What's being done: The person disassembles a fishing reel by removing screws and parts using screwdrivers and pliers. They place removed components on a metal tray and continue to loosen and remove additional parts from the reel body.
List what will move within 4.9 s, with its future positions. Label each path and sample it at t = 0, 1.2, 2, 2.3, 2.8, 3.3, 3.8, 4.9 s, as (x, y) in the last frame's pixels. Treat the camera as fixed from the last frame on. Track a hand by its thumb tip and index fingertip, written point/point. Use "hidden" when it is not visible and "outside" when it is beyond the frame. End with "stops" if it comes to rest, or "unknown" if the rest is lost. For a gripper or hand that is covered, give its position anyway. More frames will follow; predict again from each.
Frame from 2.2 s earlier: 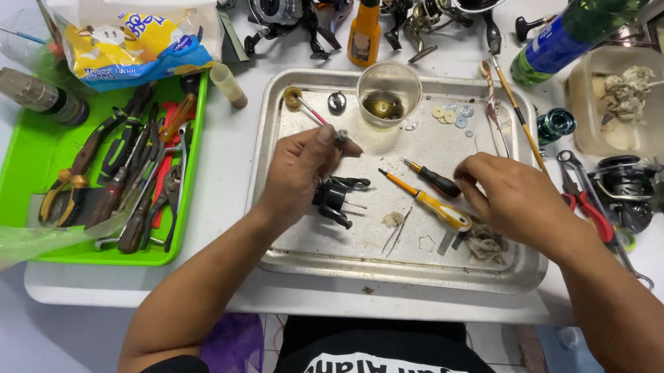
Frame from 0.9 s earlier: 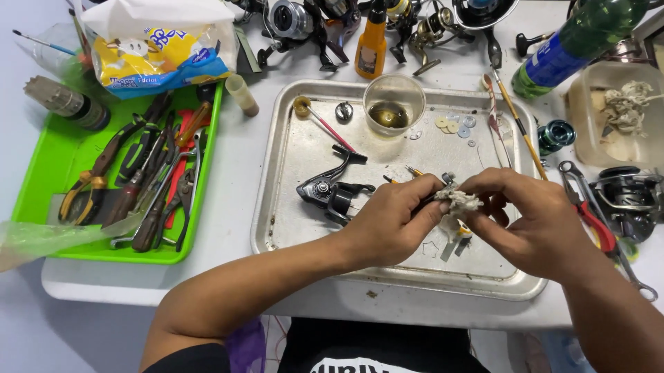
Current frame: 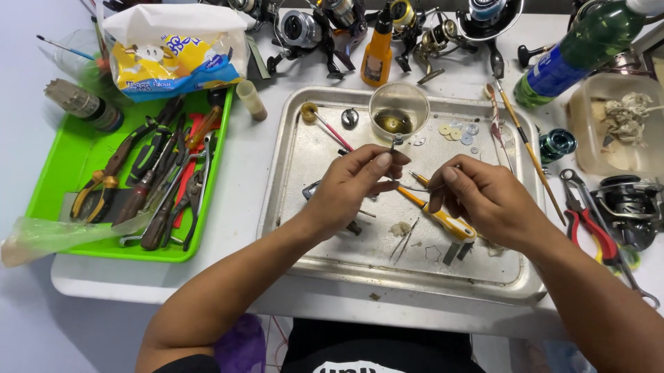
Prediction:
curved bail wire with line roller: (399, 180) (405, 188) (406, 188) (407, 188) (409, 188) (409, 188) (411, 188) (381, 179)
dark brown flathead screwdriver: (161, 214) (161, 214) (161, 214) (161, 214) (161, 214) (161, 214) (170, 211) (299, 110)
reddish-brown screwdriver with steel collar: (142, 188) (142, 188) (134, 173) (134, 155) (162, 151) (156, 157) (150, 164) (150, 164)
left hand: (387, 160)/(406, 161) (139, 176)/(125, 170) (138, 184)/(124, 167) (130, 162)/(115, 148) (165, 161)/(152, 144) (194, 178)/(164, 174) (165, 221)/(149, 210) (297, 131)/(297, 112)
right hand: (444, 172)/(429, 192) (448, 190)/(443, 201) (448, 187)/(446, 202) (449, 187)/(446, 201) (450, 188)/(447, 201) (451, 187)/(446, 198) (454, 188)/(450, 198) (426, 169)/(417, 187)

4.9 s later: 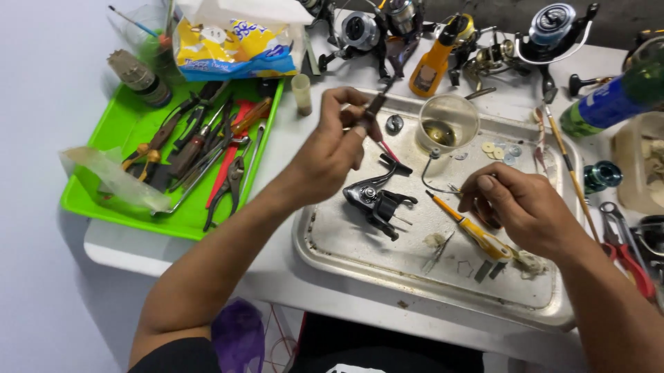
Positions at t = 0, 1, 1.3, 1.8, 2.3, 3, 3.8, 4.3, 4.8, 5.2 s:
curved bail wire with line roller: (430, 184) (500, 231) (446, 159) (428, 189) (427, 193) (423, 195) (422, 196) (422, 197) (430, 169) (443, 165)
dark brown flathead screwdriver: (373, 107) (526, 156) (572, 161) (495, 185) (496, 186) (493, 188) (489, 188) (486, 190) (515, 178) (501, 190)
left hand: (363, 127)/(364, 109) (465, 187)/(469, 209) (440, 158)/(431, 186) (432, 155)/(417, 184) (438, 161)/(422, 187) (436, 163)/(442, 183) (434, 161)/(440, 178) (433, 162)/(440, 179) (429, 154)/(441, 159) (445, 178)/(445, 172)
right hand: (479, 180)/(464, 197) (499, 179)/(468, 170) (556, 175)/(542, 158) (493, 200)/(490, 184) (496, 199)/(496, 183) (487, 203)/(489, 184) (482, 205)/(482, 184) (481, 209)/(479, 189) (514, 190)/(513, 176) (499, 203)/(494, 185)

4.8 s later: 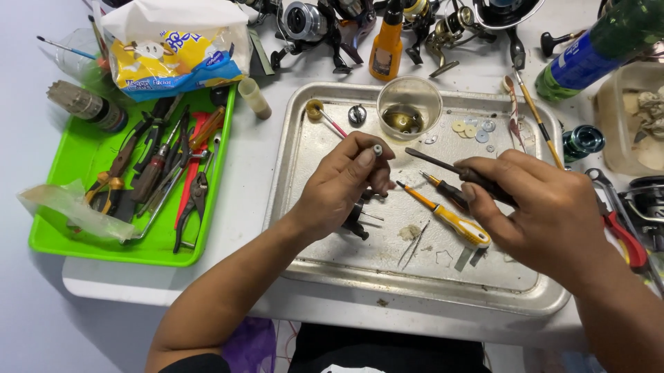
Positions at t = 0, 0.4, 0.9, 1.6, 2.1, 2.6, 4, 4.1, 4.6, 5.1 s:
curved bail wire with line roller: (376, 171) (394, 163) (388, 157) (379, 155) (383, 158) (395, 176) (391, 224) (391, 217) (418, 202) (386, 215)
dark brown flathead screwdriver: (462, 172) (444, 189) (439, 192) (435, 194) (439, 188) (442, 186) (434, 185) (437, 188) (436, 182) (445, 102)
left hand: (371, 156)/(387, 158) (390, 180)/(392, 172) (387, 181)/(389, 170) (382, 176)/(393, 167) (388, 178)/(390, 163) (375, 166)/(402, 156) (373, 163)/(384, 165) (378, 169)/(385, 167) (416, 207)/(419, 194) (377, 196)/(390, 169)
right hand: (468, 182)/(466, 166) (452, 198)/(445, 180) (443, 205)/(439, 186) (438, 207)/(431, 188) (441, 194)/(439, 179) (451, 195)/(449, 179) (444, 196)/(431, 196) (446, 196)/(433, 197) (421, 204)/(412, 200) (430, 121)/(439, 118)

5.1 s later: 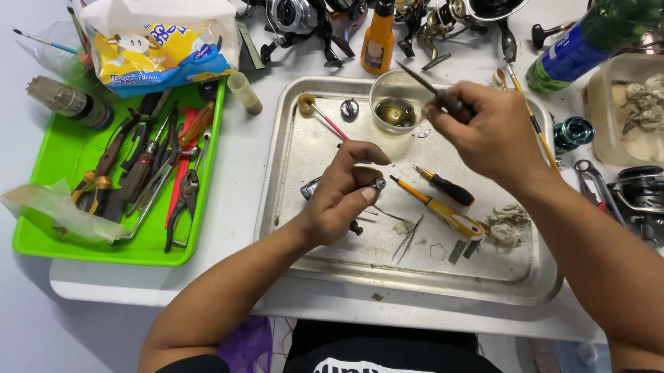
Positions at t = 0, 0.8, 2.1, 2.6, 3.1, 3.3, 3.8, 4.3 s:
curved bail wire with line roller: (382, 210) (357, 229) (281, 122) (298, 140) stops
dark brown flathead screwdriver: (438, 95) (458, 144) (458, 165) (459, 165) (458, 163) (459, 164) (463, 164) (468, 162)
black fishing reel body: (314, 190) (314, 190) (314, 190) (314, 190) (338, 194) (341, 197) (346, 192) (366, 166)
left hand: (371, 191)/(384, 163) (360, 168)/(372, 151) (304, 165)/(315, 152) (309, 171)/(314, 177) (324, 200)/(347, 170) (338, 237)/(363, 184) (342, 231)/(355, 180) (359, 184)/(381, 156)
right hand: (424, 114)/(432, 111) (461, 153)/(464, 144) (457, 173)/(466, 160) (458, 174)/(465, 161) (457, 174)/(467, 159) (456, 175)/(468, 157) (456, 170)/(464, 159) (434, 221)/(448, 194)

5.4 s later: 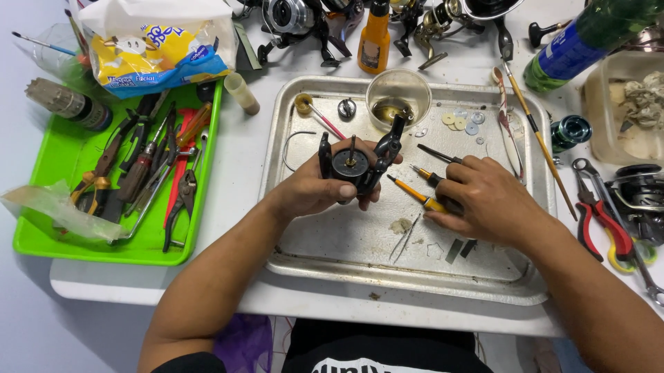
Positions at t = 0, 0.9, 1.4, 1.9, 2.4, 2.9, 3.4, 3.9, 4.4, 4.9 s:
black fishing reel body: (355, 164) (356, 150) (360, 153) (351, 150) (351, 152) (351, 155) (348, 150) stops
yellow screwdriver: (432, 204) (445, 194) (447, 190) (445, 190) (439, 197) (433, 199) (425, 185) (436, 195) (440, 178) (434, 186)
left hand: (353, 196)/(375, 168) (355, 160)/(377, 158) (361, 169)/(381, 154) (370, 171)/(358, 152) (378, 178)/(358, 151) (379, 179)/(359, 157) (377, 168)/(373, 148) (380, 176)/(357, 159) (377, 157)/(368, 145) (383, 160)/(350, 158)
right hand: (429, 214)/(442, 199) (454, 206)/(447, 194) (453, 201)/(450, 189) (447, 204)/(448, 189) (437, 213)/(435, 199) (430, 217)/(419, 183) (434, 195)/(424, 175) (447, 193)/(418, 196) (437, 187)/(453, 154) (445, 187)/(434, 208)

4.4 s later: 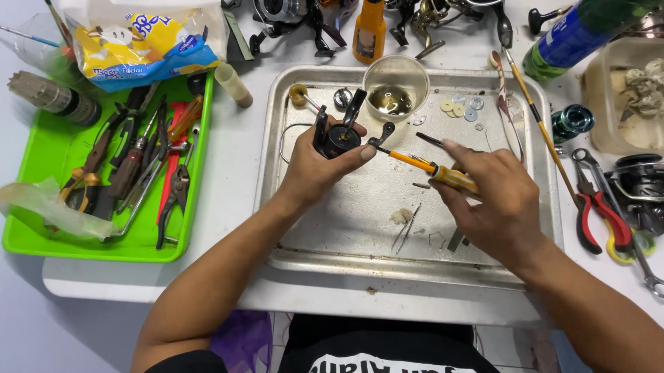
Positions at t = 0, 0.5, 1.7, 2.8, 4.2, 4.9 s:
black fishing reel body: (340, 138) (341, 140) (347, 184) (349, 190) (347, 173) (338, 132)
yellow screwdriver: (436, 171) (430, 179) (400, 181) (400, 181) (400, 181) (419, 192)
metal tweezers: (407, 228) (407, 228) (403, 238) (397, 215) (415, 198) (422, 224)
left hand: (372, 150)/(362, 137) (377, 153)/(344, 151) (371, 211)/(341, 183) (365, 210)/(340, 184) (379, 194)/(346, 173) (361, 146)/(355, 143)
right hand: (433, 180)/(450, 145) (441, 179)/(430, 202) (410, 234)/(410, 227) (403, 214)/(393, 212) (420, 203)/(410, 194) (433, 209)/(441, 195)

